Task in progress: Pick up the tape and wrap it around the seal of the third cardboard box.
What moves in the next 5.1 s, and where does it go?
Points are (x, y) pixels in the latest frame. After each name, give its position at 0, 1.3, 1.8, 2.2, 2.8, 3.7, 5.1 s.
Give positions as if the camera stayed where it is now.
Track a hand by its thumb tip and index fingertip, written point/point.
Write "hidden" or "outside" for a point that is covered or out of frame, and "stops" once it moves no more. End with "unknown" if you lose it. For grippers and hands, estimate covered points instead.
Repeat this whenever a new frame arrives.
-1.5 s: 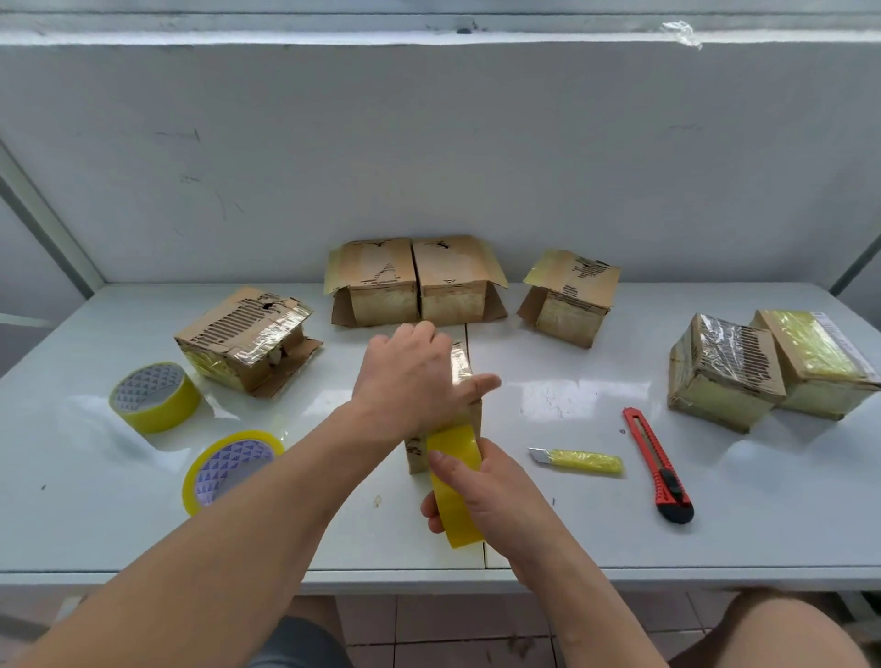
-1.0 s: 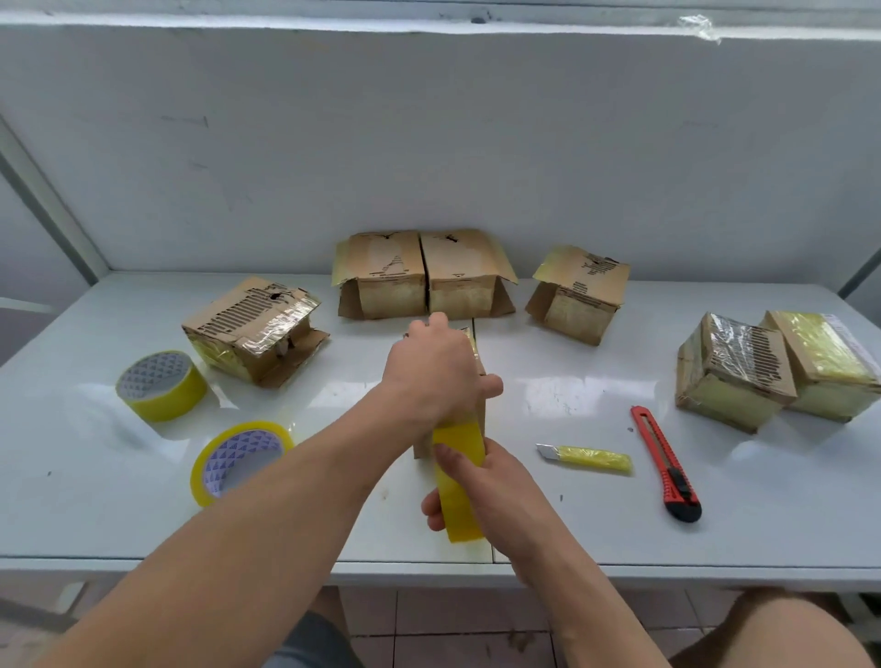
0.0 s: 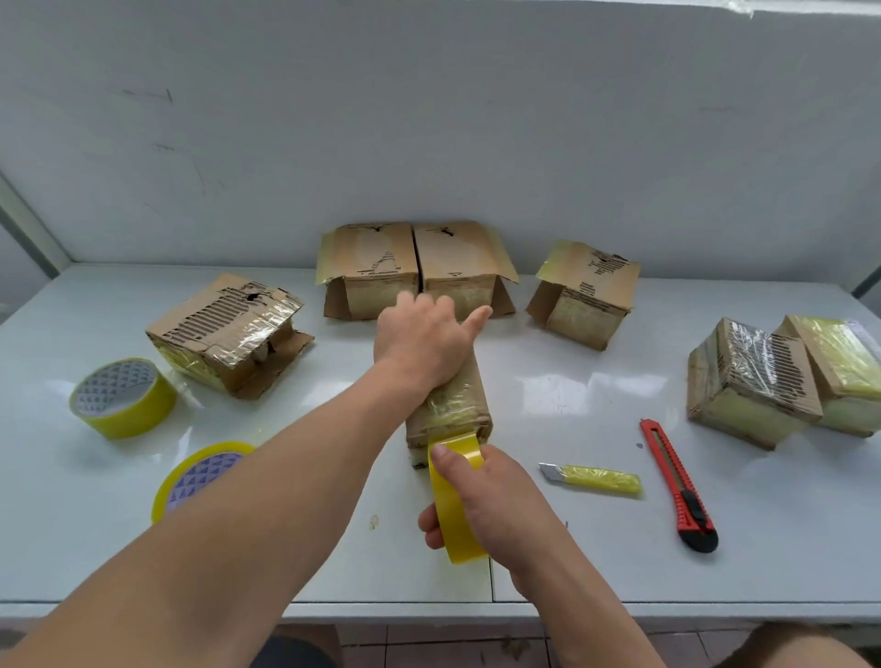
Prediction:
yellow tape roll: (458, 500) (465, 525) (472, 542) (479, 568) (480, 552) (465, 526) (476, 533)
small cardboard box: (449, 399) (452, 391) (453, 411) (455, 426) (461, 421) (460, 414) (442, 406)
left hand: (486, 309)/(438, 323) (518, 421)/(447, 335) (500, 404)/(457, 377) (507, 395)/(461, 398) (511, 373)/(459, 391) (523, 414)/(460, 366) (487, 365)/(451, 369)
right hand: (436, 441)/(439, 469) (443, 468)/(437, 481) (448, 481)/(446, 498) (453, 499)/(457, 526) (450, 475)/(454, 511) (439, 498)/(437, 491) (465, 460)/(459, 499)

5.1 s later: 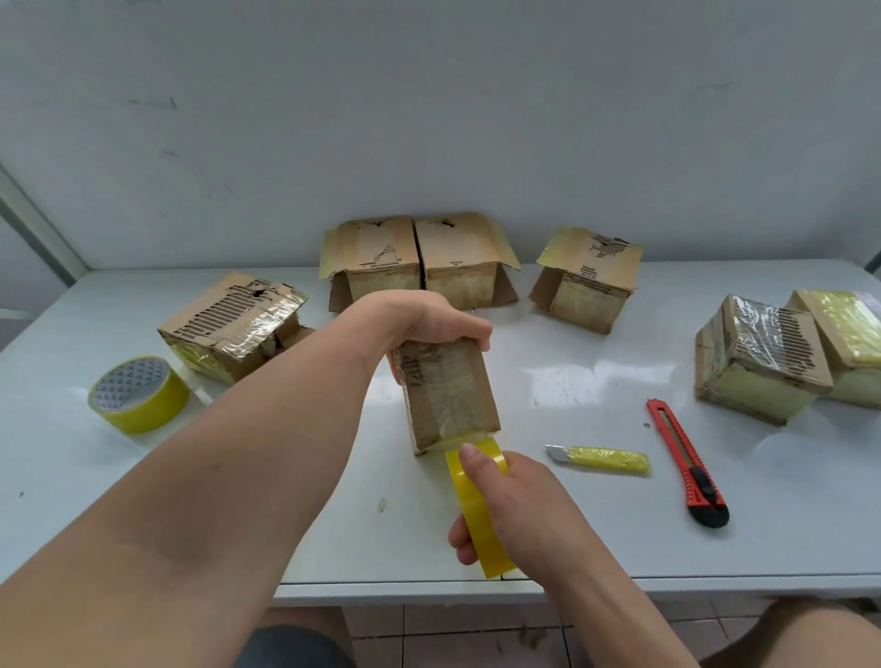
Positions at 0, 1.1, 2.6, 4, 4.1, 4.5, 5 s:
yellow tape roll: (480, 510) (472, 497) (473, 493) (475, 503) (473, 500) (465, 503) (435, 524)
yellow-handled blade: (599, 459) (599, 459) (568, 458) (505, 423) (520, 429) (550, 438) (584, 450)
left hand: (488, 347)/(453, 354) (503, 352)/(443, 335) (441, 413)/(435, 431) (455, 429)/(462, 427) (453, 430)/(459, 429) (453, 430)/(463, 426) (436, 439)/(443, 446)
right hand: (467, 439)/(464, 478) (452, 456)/(451, 469) (584, 475)/(574, 437) (511, 413)/(500, 412) (536, 418)/(524, 417) (484, 395)/(475, 369) (444, 407)/(436, 382)

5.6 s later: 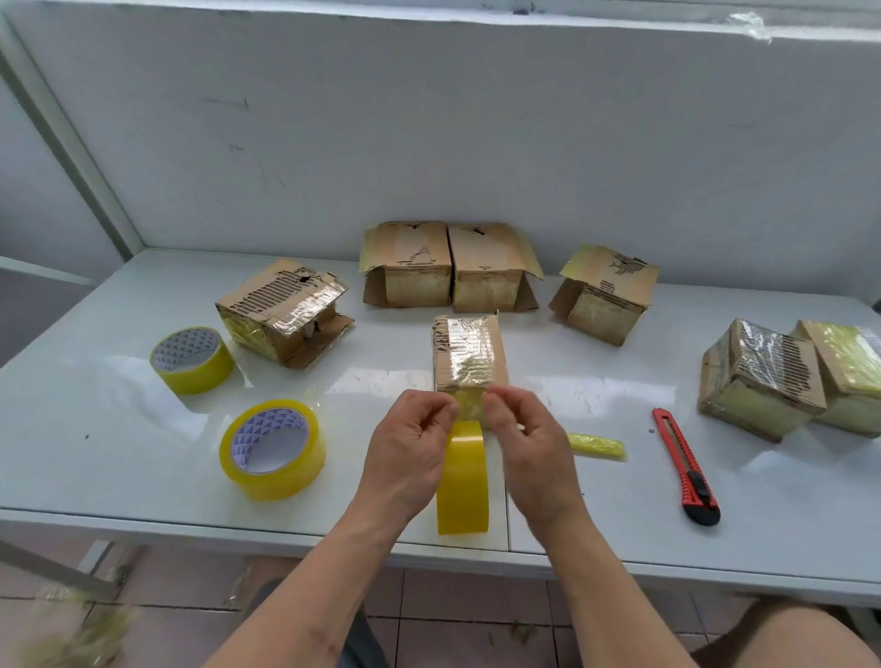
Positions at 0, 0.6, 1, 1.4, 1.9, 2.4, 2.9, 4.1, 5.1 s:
yellow tape roll: (463, 478) (469, 480) (471, 478) (471, 475) (450, 460) (354, 432) (371, 435) stops
small cardboard box: (469, 362) (469, 362) (469, 362) (469, 362) (469, 362) (469, 362) (465, 370) (476, 397) (480, 421)
left hand: (452, 402)/(462, 406) (465, 413)/(461, 364) (471, 408)/(475, 409) (465, 404)/(472, 409) (445, 417)/(440, 396) (415, 418)/(398, 378) (483, 302)/(466, 327) (522, 335)/(478, 366) (523, 334)/(492, 364)
right hand: (486, 397)/(480, 394) (487, 405)/(475, 407) (489, 407)/(477, 410) (481, 415)/(479, 389) (459, 391)/(447, 386) (516, 348)/(504, 342) (485, 342)/(475, 360) (498, 376)/(499, 382) (520, 381)/(495, 400)

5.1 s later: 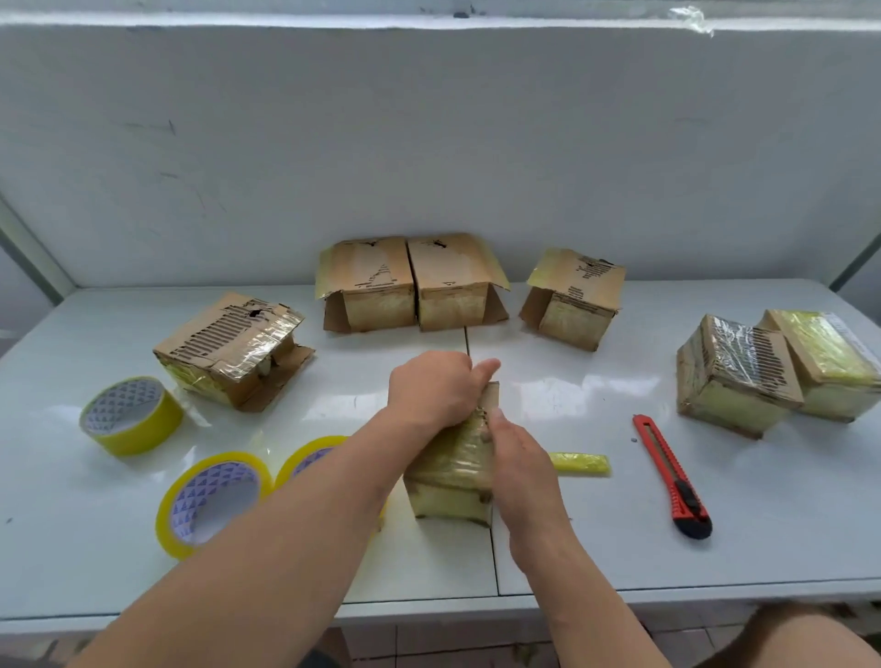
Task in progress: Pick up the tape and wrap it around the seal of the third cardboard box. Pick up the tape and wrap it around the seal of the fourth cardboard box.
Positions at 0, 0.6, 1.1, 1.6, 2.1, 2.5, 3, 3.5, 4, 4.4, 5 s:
small cardboard box: (454, 457) (462, 445) (444, 441) (439, 462) (446, 460) (570, 434) (794, 456) (772, 408) (785, 412) stops
small cardboard box with loose flaps: (574, 298) (574, 298) (574, 298) (574, 298) (574, 298) (574, 298) (574, 298) (574, 298) (574, 298) (579, 292) (524, 365)
left hand: (493, 353)/(464, 388) (497, 352)/(458, 395) (474, 325)/(469, 366) (477, 364)/(435, 405) (439, 351)/(419, 379) (503, 378)/(489, 383) (700, 442)/(700, 449) (711, 414)/(712, 422) (641, 396)/(628, 402) (578, 296)/(555, 283) (513, 324)/(503, 346)
right hand: (494, 407)/(469, 429) (467, 426)/(475, 424) (496, 422)/(485, 428) (457, 432)/(464, 419) (457, 443)/(480, 411) (601, 420)/(603, 398) (839, 450)/(838, 436) (819, 397)/(825, 395) (699, 371)/(694, 364) (602, 297)/(617, 293) (572, 355)/(569, 360)

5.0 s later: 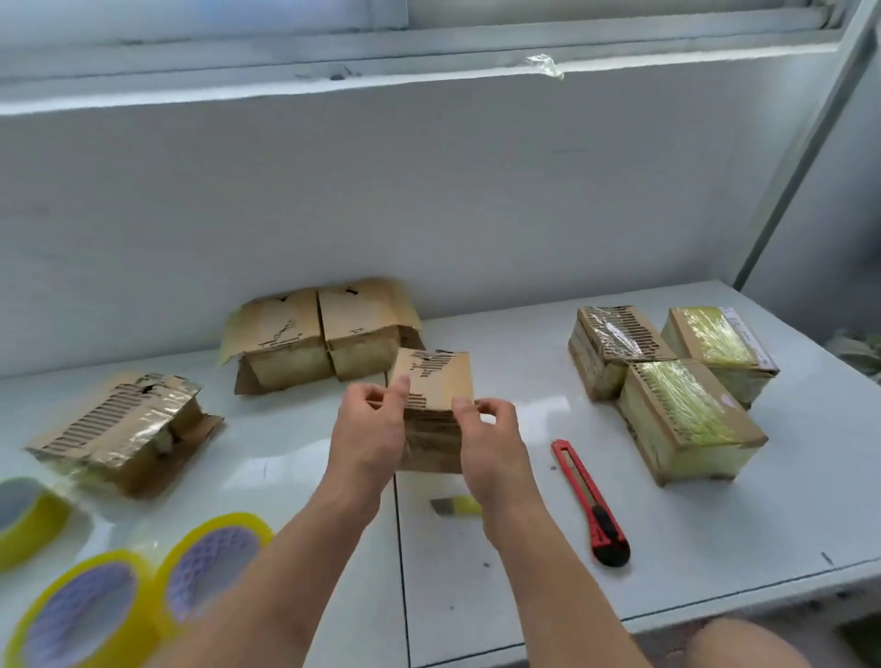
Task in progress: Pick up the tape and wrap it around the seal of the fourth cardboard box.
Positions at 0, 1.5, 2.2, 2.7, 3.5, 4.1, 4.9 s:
yellow tape roll: (218, 572) (218, 572) (218, 572) (218, 572) (218, 572) (275, 447) (358, 569)
small cardboard box with loose flaps: (432, 406) (378, 536) (381, 534) (385, 544) (349, 555) (278, 601) (278, 601)
left hand: (400, 370)/(397, 392) (351, 452)/(345, 451) (376, 466)/(371, 460) (388, 501)/(364, 460) (240, 470)/(254, 421) (263, 409)/(269, 390) (367, 384)/(375, 393)
right hand: (465, 392)/(468, 397) (375, 446)/(387, 447) (349, 451)/(369, 459) (333, 404)/(374, 445) (326, 394)/(359, 448) (284, 430)/(297, 474) (313, 513)/(322, 530)

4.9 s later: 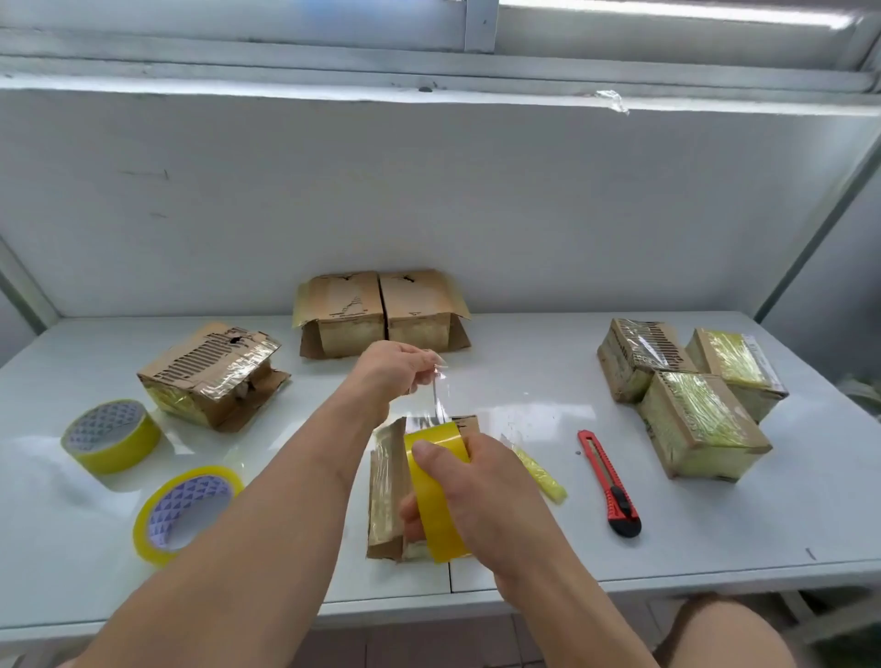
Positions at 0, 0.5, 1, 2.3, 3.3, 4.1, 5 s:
yellow tape roll: (440, 492) (451, 493) (444, 490) (464, 617) (457, 582) (451, 550) (449, 549)
small cardboard box with loose flaps: (406, 489) (406, 489) (406, 489) (441, 506) (438, 457) (437, 425) (430, 426)
yellow-handled blade: (537, 471) (537, 471) (537, 471) (537, 471) (537, 471) (537, 471) (514, 461)
left hand: (433, 358)/(438, 367) (429, 385)/(428, 389) (409, 411)/(407, 418) (491, 421)/(460, 409) (492, 459)/(457, 391) (495, 431)/(458, 372) (448, 475)/(443, 485)
right hand: (419, 440)/(420, 456) (428, 426)/(431, 453) (422, 422)/(429, 453) (447, 566)/(447, 592) (439, 525)/(432, 549) (434, 482)/(430, 518) (523, 469)/(526, 469)

